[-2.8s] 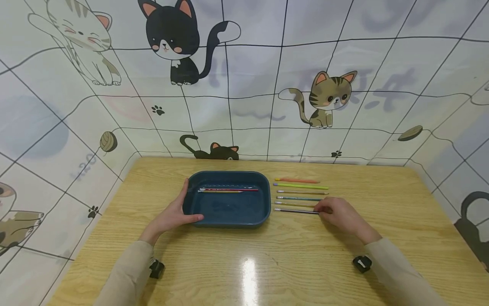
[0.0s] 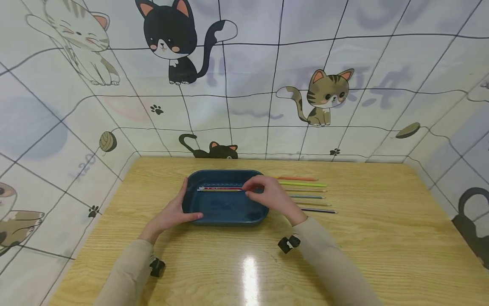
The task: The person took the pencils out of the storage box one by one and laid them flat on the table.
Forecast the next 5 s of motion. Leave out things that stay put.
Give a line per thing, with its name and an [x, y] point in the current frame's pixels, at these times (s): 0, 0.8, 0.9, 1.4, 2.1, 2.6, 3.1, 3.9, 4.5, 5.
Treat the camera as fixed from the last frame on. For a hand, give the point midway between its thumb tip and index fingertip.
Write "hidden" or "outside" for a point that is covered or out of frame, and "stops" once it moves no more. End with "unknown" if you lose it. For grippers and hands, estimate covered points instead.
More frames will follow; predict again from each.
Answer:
red pencil: [228, 188] [228, 188] [228, 188] [228, 188] [228, 188] [228, 188] [221, 190] [220, 192] [218, 193] [227, 196]
right hand: [247, 192] [228, 193] [226, 193] [223, 196] [224, 197] [226, 198] [228, 202] [226, 202] [224, 200] [225, 197]

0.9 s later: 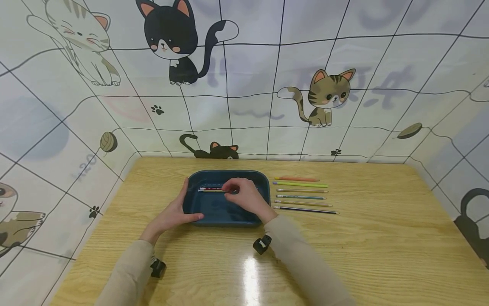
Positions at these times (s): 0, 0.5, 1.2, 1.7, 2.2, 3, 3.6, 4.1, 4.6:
red pencil: [219, 189] [219, 189] [219, 189] [219, 189] [222, 191] [220, 193] [219, 194] [228, 197] [228, 197]

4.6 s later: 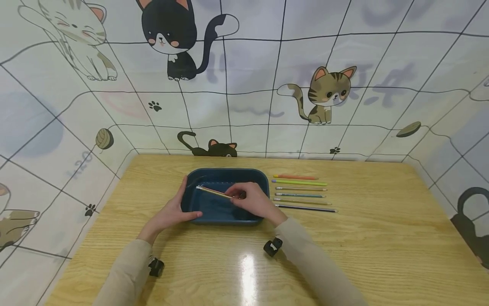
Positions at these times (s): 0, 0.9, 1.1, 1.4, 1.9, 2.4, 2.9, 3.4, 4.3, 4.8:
yellow pencil with white eraser: [224, 196] [250, 197] [257, 197] [275, 197] [297, 200] [310, 206] [313, 213] stops
right hand: [231, 198] [260, 201] [268, 200] [284, 199] [303, 201] [319, 207] [319, 215] [316, 216] stops

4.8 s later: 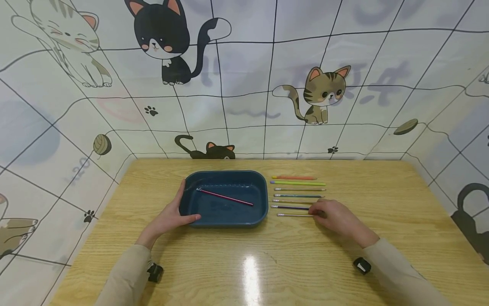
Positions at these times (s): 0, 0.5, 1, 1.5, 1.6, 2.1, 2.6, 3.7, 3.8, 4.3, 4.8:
right hand: [314, 217] [314, 212] [295, 203] [271, 195] [266, 195] [246, 197] [237, 199] [234, 200] stops

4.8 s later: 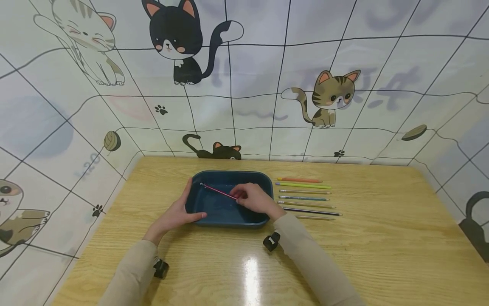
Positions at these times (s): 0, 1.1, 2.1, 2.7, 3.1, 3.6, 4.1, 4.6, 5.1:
red pencil: [227, 195] [240, 186] [274, 199] [297, 210] [310, 218] [313, 222] stops
right hand: [237, 198] [257, 195] [291, 206] [313, 214] [326, 220] [330, 225] stops

